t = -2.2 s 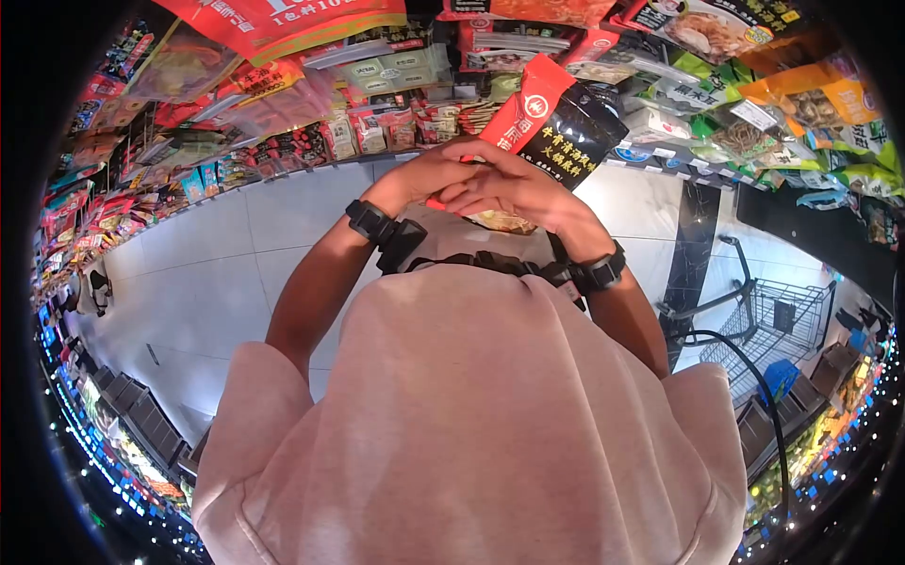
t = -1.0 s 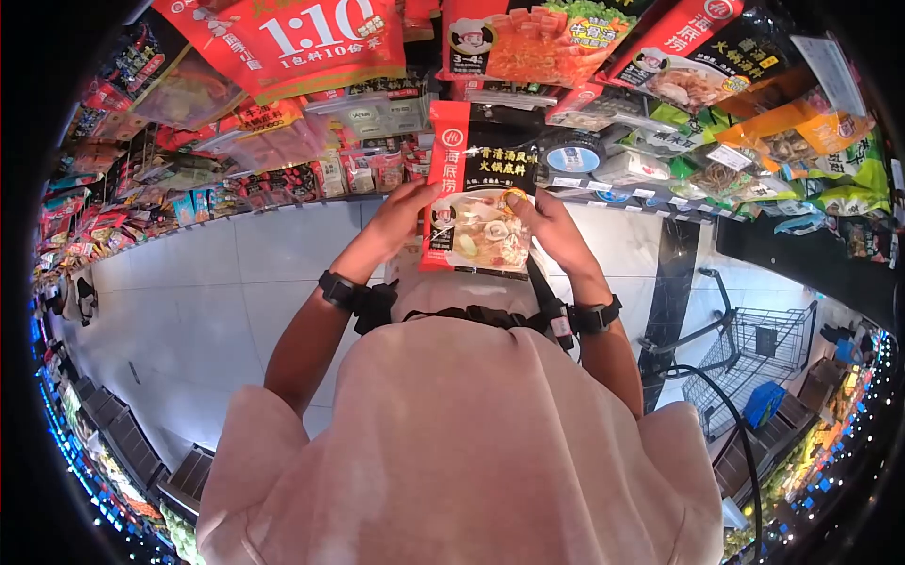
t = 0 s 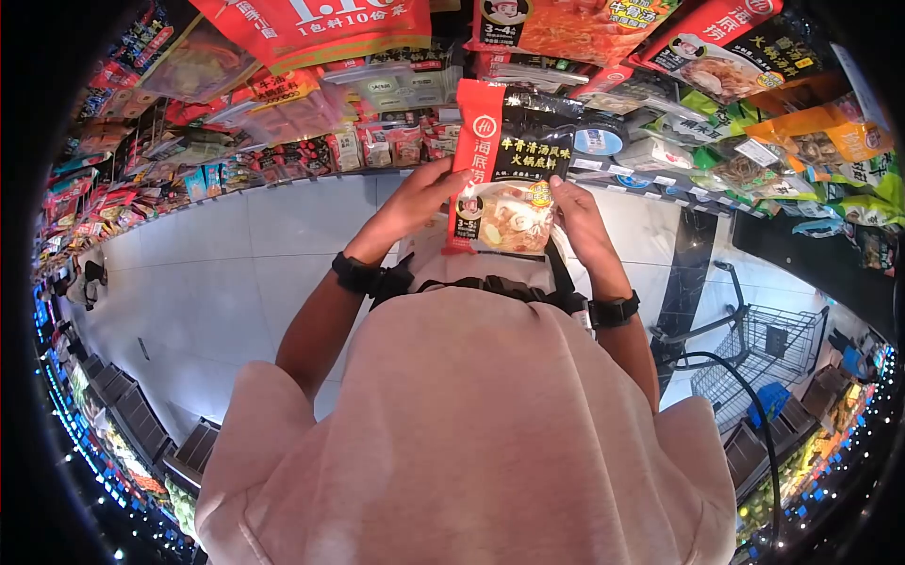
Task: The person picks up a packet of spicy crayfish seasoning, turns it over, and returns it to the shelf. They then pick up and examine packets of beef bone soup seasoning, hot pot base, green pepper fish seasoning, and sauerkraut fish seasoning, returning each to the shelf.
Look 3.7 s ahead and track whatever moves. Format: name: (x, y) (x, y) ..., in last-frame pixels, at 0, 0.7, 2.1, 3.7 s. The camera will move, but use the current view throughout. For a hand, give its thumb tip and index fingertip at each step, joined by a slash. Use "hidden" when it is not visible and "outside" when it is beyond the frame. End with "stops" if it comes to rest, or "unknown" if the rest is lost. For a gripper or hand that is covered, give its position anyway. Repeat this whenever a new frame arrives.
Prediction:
red and black beef bone soup base packet: (512, 169) (514, 161) (522, 112) (526, 98)
left hand: (467, 173)/(475, 173) (478, 155)/(485, 161) (488, 110)/(489, 106) (466, 81)/(466, 77)
right hand: (553, 177)/(532, 192) (556, 161)/(544, 168) (567, 60)/(568, 55) (560, 58)/(562, 41)

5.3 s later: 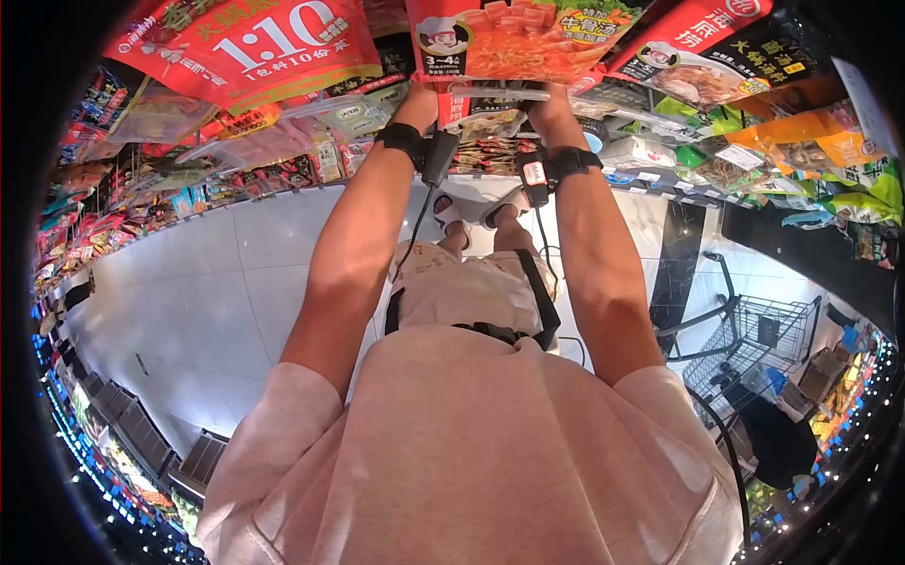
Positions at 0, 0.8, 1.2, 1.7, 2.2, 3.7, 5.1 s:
left hand: (437, 65)/(457, 66) (421, 105)/(435, 105) (316, 214)/(332, 197) (235, 370)/(237, 349) (196, 411)/(195, 402) (101, 354)/(102, 349) (58, 274)/(56, 269)
right hand: (536, 65)/(520, 53) (535, 109)/(525, 107) (533, 137)/(517, 138) (314, 199)/(309, 207) (178, 286)/(184, 286) (69, 270)/(70, 270) (55, 261)/(54, 256)

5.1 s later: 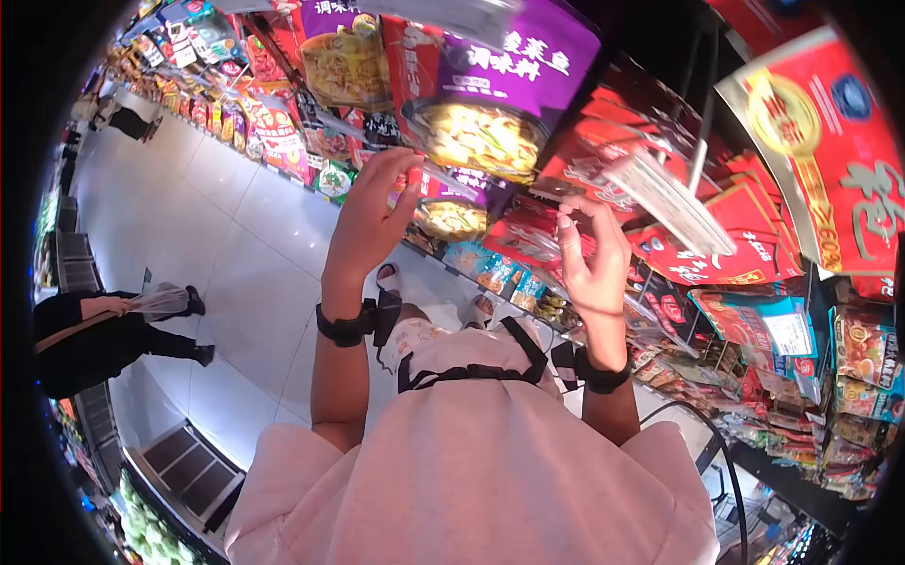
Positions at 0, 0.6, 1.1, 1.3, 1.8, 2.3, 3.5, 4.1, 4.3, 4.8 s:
purple and red sauerkraut fish seasoning packet: (488, 88) (509, 92) (466, 145) (432, 139) (388, 195) (407, 251) (423, 309) (387, 254) (391, 264) (378, 306)
left hand: (414, 187)/(418, 159) (391, 133)/(400, 94) (362, 177)/(389, 157) (316, 198)/(353, 170) (303, 253)/(330, 230) (339, 280)/(358, 265) (365, 308)/(381, 272) (345, 265)/(389, 282) (340, 254)/(387, 269) (317, 276)/(354, 278)
right hand: (567, 219)/(573, 204) (486, 151)/(511, 145) (423, 209)/(451, 194) (375, 237)/(406, 210) (349, 273)/(369, 255) (379, 311)/(392, 297) (417, 341)/(423, 329) (363, 351)/(366, 318) (394, 342)/(428, 312) (393, 360)/(408, 342)

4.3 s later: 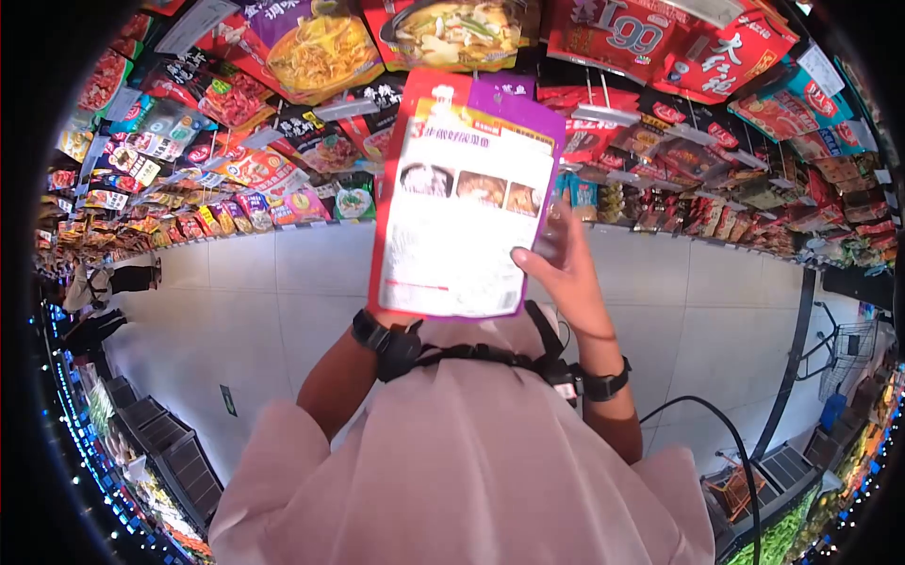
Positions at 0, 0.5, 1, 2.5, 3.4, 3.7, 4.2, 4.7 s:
purple and red sauerkraut fish seasoning packet: (467, 195) (474, 241) (498, 271) (513, 258) (498, 242) (491, 231) (496, 211) (487, 210)
left hand: (413, 207)/(465, 201) (401, 235)/(439, 224) (453, 276)/(462, 262) (473, 267)/(482, 260) (465, 291)/(471, 273) (462, 274)/(469, 258) (463, 266)/(466, 237) (453, 257)/(455, 228)
right hand: (516, 253)/(533, 209) (523, 277)/(527, 253) (532, 307)/(524, 296) (567, 250)/(568, 233) (510, 290)/(511, 273) (515, 287)/(516, 256) (514, 280)/(527, 241) (520, 254)/(533, 217)

